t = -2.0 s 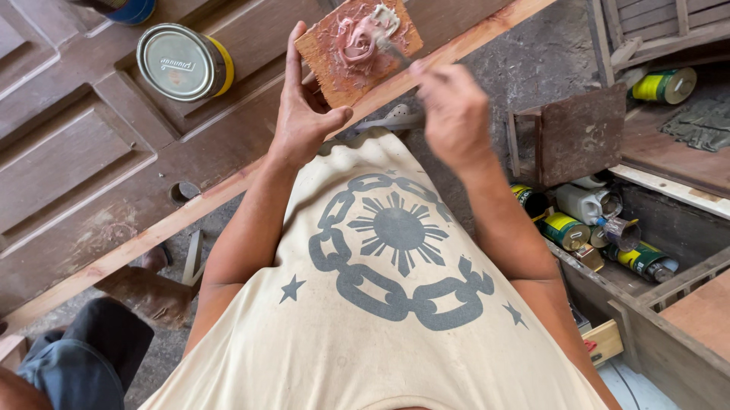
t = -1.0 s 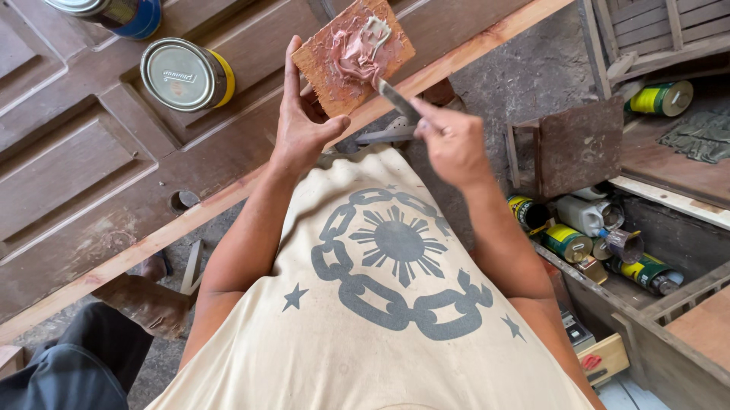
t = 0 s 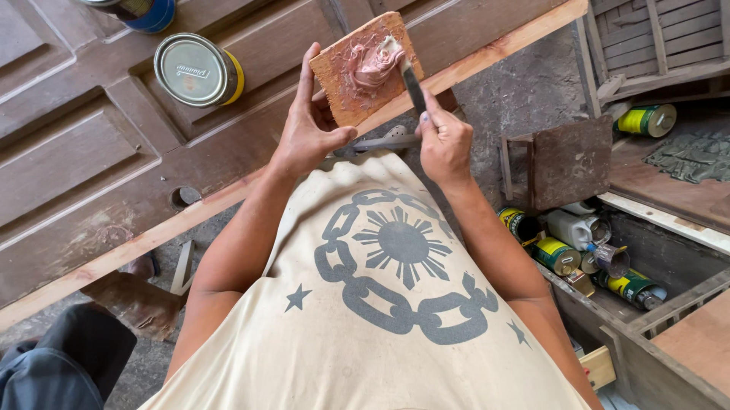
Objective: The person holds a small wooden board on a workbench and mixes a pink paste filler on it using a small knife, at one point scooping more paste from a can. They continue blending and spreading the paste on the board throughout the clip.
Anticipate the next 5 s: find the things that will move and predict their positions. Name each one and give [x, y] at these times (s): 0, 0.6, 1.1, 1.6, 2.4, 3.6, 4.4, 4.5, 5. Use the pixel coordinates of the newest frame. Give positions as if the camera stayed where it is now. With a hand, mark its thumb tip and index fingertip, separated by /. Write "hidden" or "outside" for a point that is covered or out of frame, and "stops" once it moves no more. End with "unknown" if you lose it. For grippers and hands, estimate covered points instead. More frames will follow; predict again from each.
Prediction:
small wooden board with pink paste: [366, 69] [363, 75] [358, 76] [364, 75] [354, 73] [349, 70] [358, 69] [359, 68] [374, 61]
small metal knife: [414, 90] [427, 74] [424, 78] [421, 82] [413, 97] [423, 96] [393, 119] [424, 91] [393, 88]
left hand: [353, 131]/[310, 43] [355, 130]/[310, 51] [349, 133]/[307, 53] [352, 137]/[311, 52] [348, 131]/[300, 54] [341, 129]/[287, 50] [352, 126]/[295, 48] [353, 127]/[296, 48] [365, 114]/[323, 52]
right hand: [426, 114]/[423, 85] [432, 92]/[422, 74] [431, 114]/[411, 96] [434, 100]/[428, 104] [431, 109]/[418, 110] [442, 111]/[436, 90] [418, 131]/[406, 109] [435, 115]/[426, 94] [411, 125]/[398, 93]

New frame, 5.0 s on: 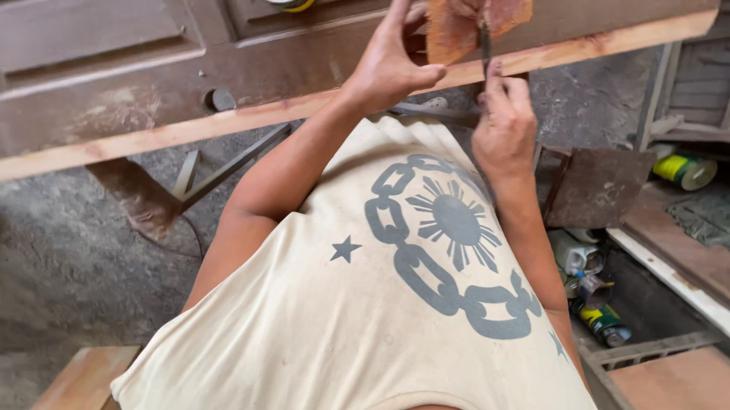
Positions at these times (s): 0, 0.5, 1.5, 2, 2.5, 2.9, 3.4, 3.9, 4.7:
small wooden board with pink paste: [476, 9] [459, 4] outside outside outside outside [369, 17] [369, 17] hidden
small metal knife: [486, 48] [493, 40] [488, 77] [547, 21] [500, 93] [503, 115] [504, 102] [511, 123] [495, 104]
left hand: [442, 69]/outside [432, 65]/outside [415, 35]/outside [425, 36]/outside [393, 13]/outside [371, 45]/outside [397, 10]/[457, 14] [434, 42]/[479, 46] [393, 44]/[441, 42]
right hand: [487, 98]/[491, 56] [519, 82]/[515, 47] [488, 103]/[505, 69] [547, 41]/[529, 36] [501, 115]/[490, 115] [499, 137]/[490, 133] [455, 122]/[468, 112] [458, 149]/[466, 142] [460, 131]/[460, 122]

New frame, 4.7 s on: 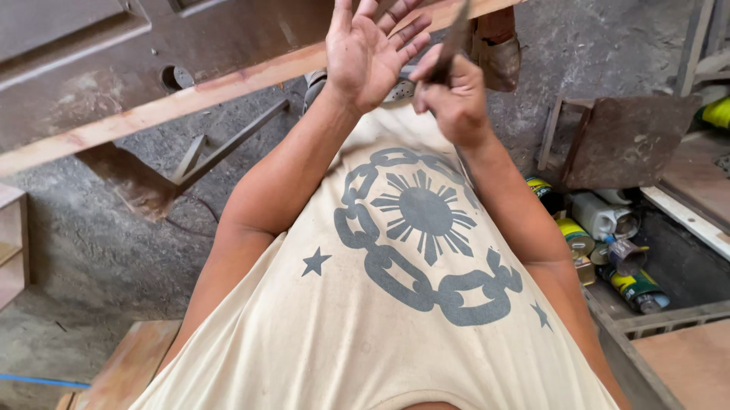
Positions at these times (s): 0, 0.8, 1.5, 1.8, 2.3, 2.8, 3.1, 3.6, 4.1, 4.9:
small metal knife: [451, 48] [360, 28] [442, 43] [405, 65] [420, 21] [453, 39] [438, 24] [433, 41] [402, 23] [415, 27]
left hand: outside outside outside outside [364, 12]/[370, 13] outside outside [328, 17]/outside [350, 38]/outside [351, 37]/outside
right hand: [415, 84]/[415, 73] [324, 56]/[325, 41] [378, 83]/[380, 80] [375, 100]/[374, 97] [398, 69]/[394, 56] [432, 82]/[433, 68] [419, 76]/[419, 60] [442, 76]/[429, 65] [411, 63]/[420, 30] [425, 60]/[415, 59]

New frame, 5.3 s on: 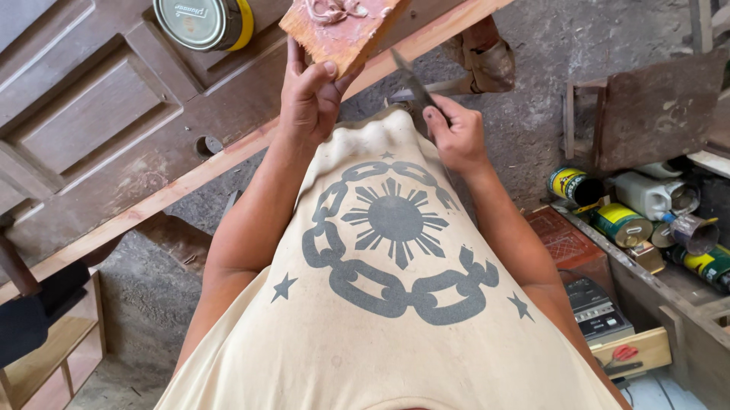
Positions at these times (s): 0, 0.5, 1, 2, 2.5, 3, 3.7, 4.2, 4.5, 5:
small wooden board with pink paste: [344, 18] [344, 21] [341, 20] [333, 21] [341, 34] [340, 23] [343, 30] [351, 41] [340, 33] [334, 24]
small metal knife: [415, 85] [398, 83] [376, 72] [405, 71] [430, 71] [395, 96] [405, 94] [414, 56] [432, 53] [412, 84]
left hand: [332, 69]/[308, 14] [332, 67]/[307, 15] [328, 68]/[304, 15] [323, 69]/[293, 12] [330, 95]/[280, 1] [310, 77]/[298, 17] [317, 88]/[303, 24] [334, 103]/[290, 18] [320, 87]/[303, 25] [317, 71]/[301, 14]
right hand: [426, 106]/[419, 94] [416, 109]/[405, 85] [393, 105]/[391, 68] [436, 103]/[420, 78] [445, 95]/[440, 70] [428, 108]/[419, 79] [431, 112]/[417, 82] [440, 83]/[432, 62] [438, 85]/[445, 39] [425, 112]/[429, 74]

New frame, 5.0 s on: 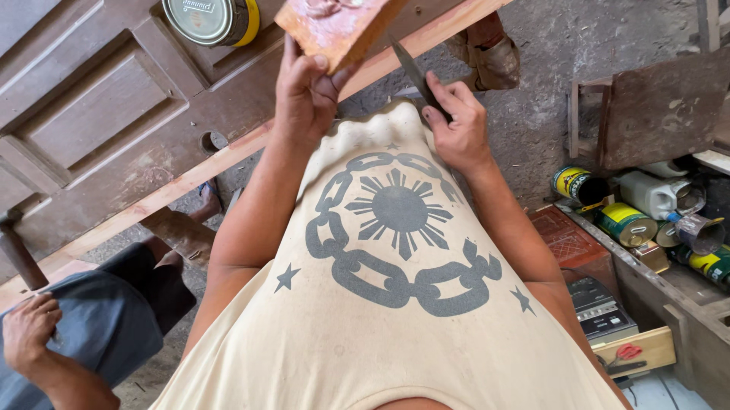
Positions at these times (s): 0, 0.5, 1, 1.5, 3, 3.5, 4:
small wooden board with pink paste: [339, 17] [362, 18] [349, 18] [337, 20] [337, 24] [340, 19] [344, 30]
small metal knife: [416, 77] [442, 28] [453, 40] [436, 52] [430, 52] [396, 72] [404, 55]
left hand: [322, 64]/[307, 8] [337, 72]/[329, 12] [327, 65]/[318, 9] [319, 67]/[306, 12] [322, 85]/[280, 4] [323, 81]/[281, 3] [331, 88]/[292, 18]
right hand: [430, 106]/[433, 67] [444, 56]/[446, 27] [460, 67]/[456, 35] [448, 84]/[438, 51] [449, 79]/[442, 59] [421, 93]/[413, 76] [422, 85]/[413, 62]

